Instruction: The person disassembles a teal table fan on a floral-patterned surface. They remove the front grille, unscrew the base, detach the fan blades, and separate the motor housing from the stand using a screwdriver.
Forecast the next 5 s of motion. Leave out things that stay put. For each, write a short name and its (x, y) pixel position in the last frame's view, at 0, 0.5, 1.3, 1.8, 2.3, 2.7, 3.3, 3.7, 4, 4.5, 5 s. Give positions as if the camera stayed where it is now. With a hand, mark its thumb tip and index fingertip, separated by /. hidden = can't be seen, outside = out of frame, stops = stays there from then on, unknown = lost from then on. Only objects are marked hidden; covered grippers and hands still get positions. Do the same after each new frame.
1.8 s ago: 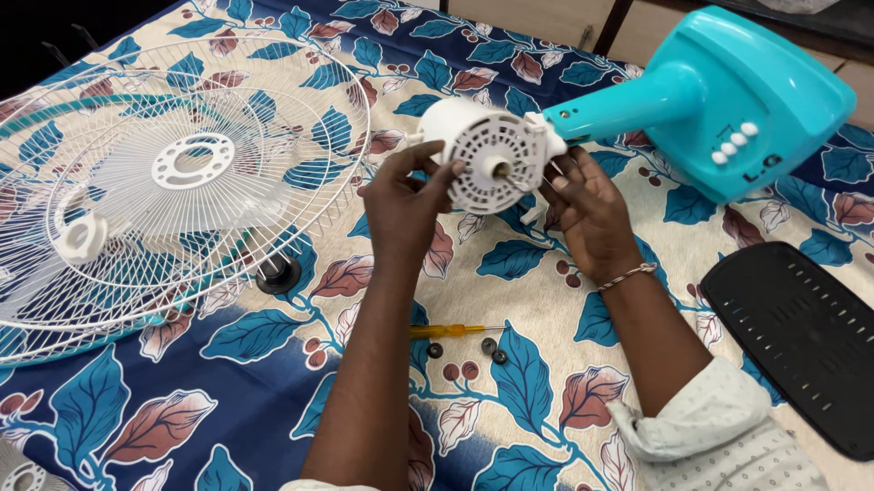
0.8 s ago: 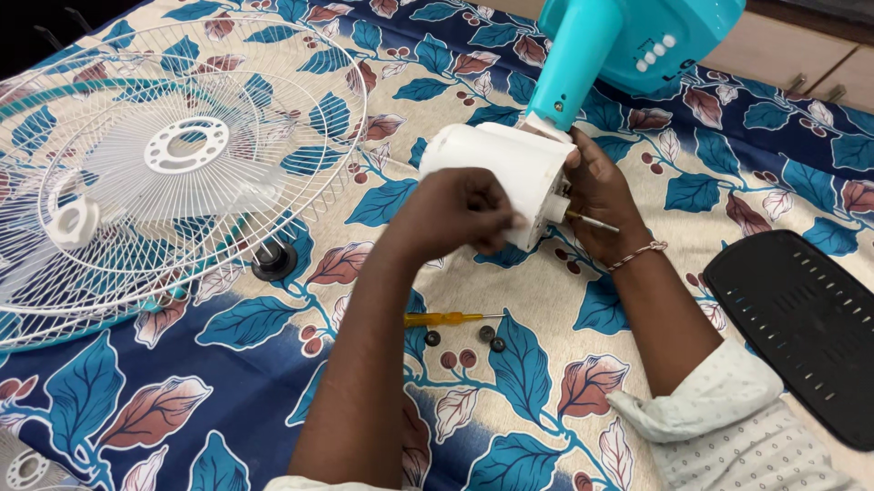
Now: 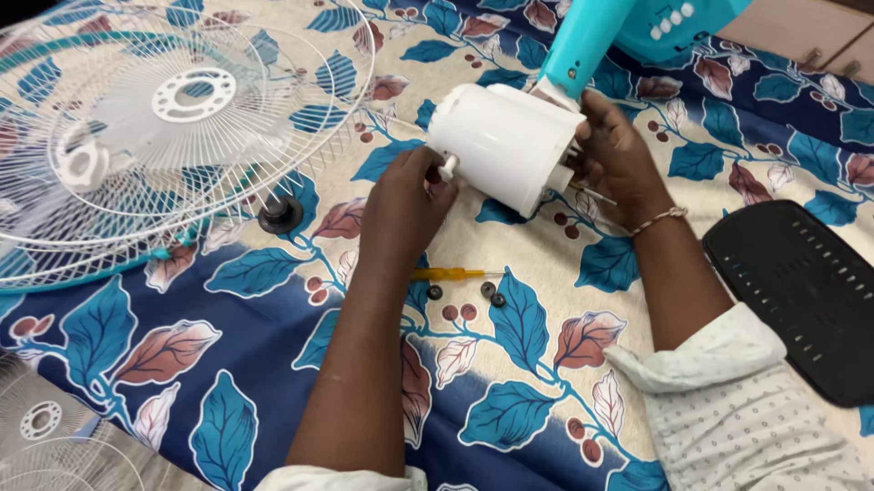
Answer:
small white oscillation knob: (448, 168) (451, 168) (453, 162) (455, 160) (452, 163) (452, 161) (450, 165) (452, 167) (451, 168) (456, 165) (465, 159)
left hand: (460, 185)/(440, 169) (460, 169)/(437, 175) (444, 157)/(449, 187) (450, 160)/(444, 180) (437, 160)/(438, 166) (454, 161)/(442, 166) (434, 161)/(465, 188) (470, 165)/(444, 166) (438, 161)/(460, 183) (442, 160)/(453, 177) (467, 169)/(456, 179)
right hand: (585, 123)/(574, 90) (477, 183)/(472, 119) (475, 182)/(472, 120) (474, 182)/(474, 119) (474, 181)/(473, 119) (473, 179)/(472, 120) (468, 182)/(474, 119) (473, 177)/(475, 120) (470, 179)/(476, 121) (473, 178)/(473, 107) (489, 196)/(478, 104)

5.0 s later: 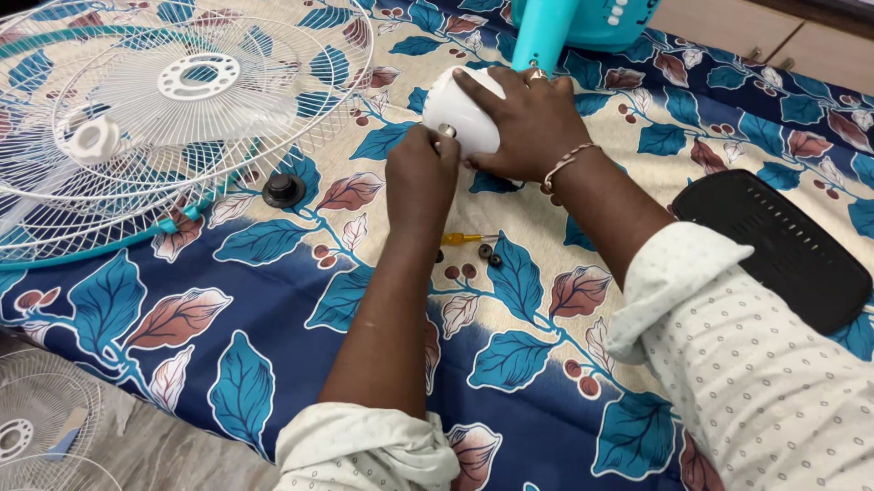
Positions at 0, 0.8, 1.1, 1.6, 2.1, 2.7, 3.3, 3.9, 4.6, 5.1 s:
teal table fan body with white motor housing: (538, 49) (540, 49) (535, 50) (532, 55) (530, 65) (531, 56) (534, 56) (534, 53) (532, 60) (521, 62)
left hand: (451, 137)/(441, 148) (450, 138)/(430, 128) (447, 134)/(436, 152) (437, 129)/(427, 134) (444, 139)/(434, 142) (439, 145)/(445, 151) (449, 136)/(434, 142) (444, 129)/(436, 148) (455, 144)/(428, 143) (438, 138)/(436, 150)

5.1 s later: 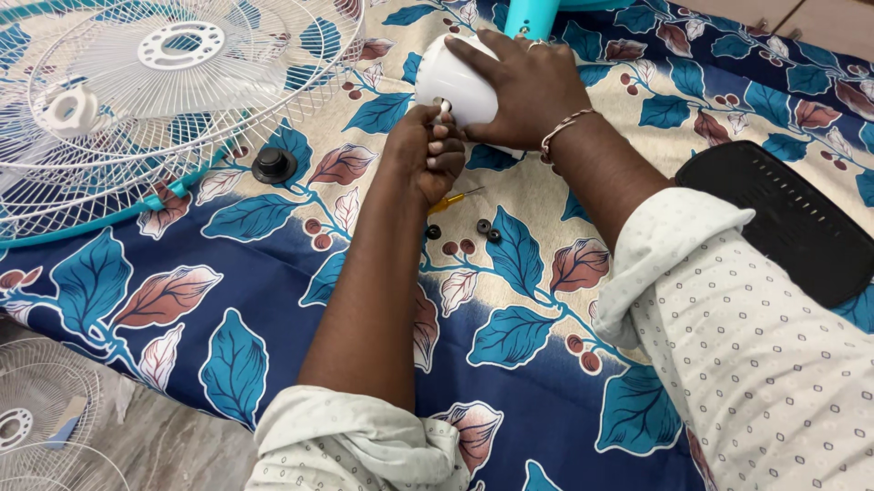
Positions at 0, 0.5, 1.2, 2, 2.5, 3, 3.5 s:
left hand: (441, 107)/(439, 119) (441, 119)/(431, 100) (446, 105)/(432, 109) (437, 110)/(443, 119) (447, 121)/(450, 120) (454, 102)/(442, 106) (442, 105)/(452, 117)

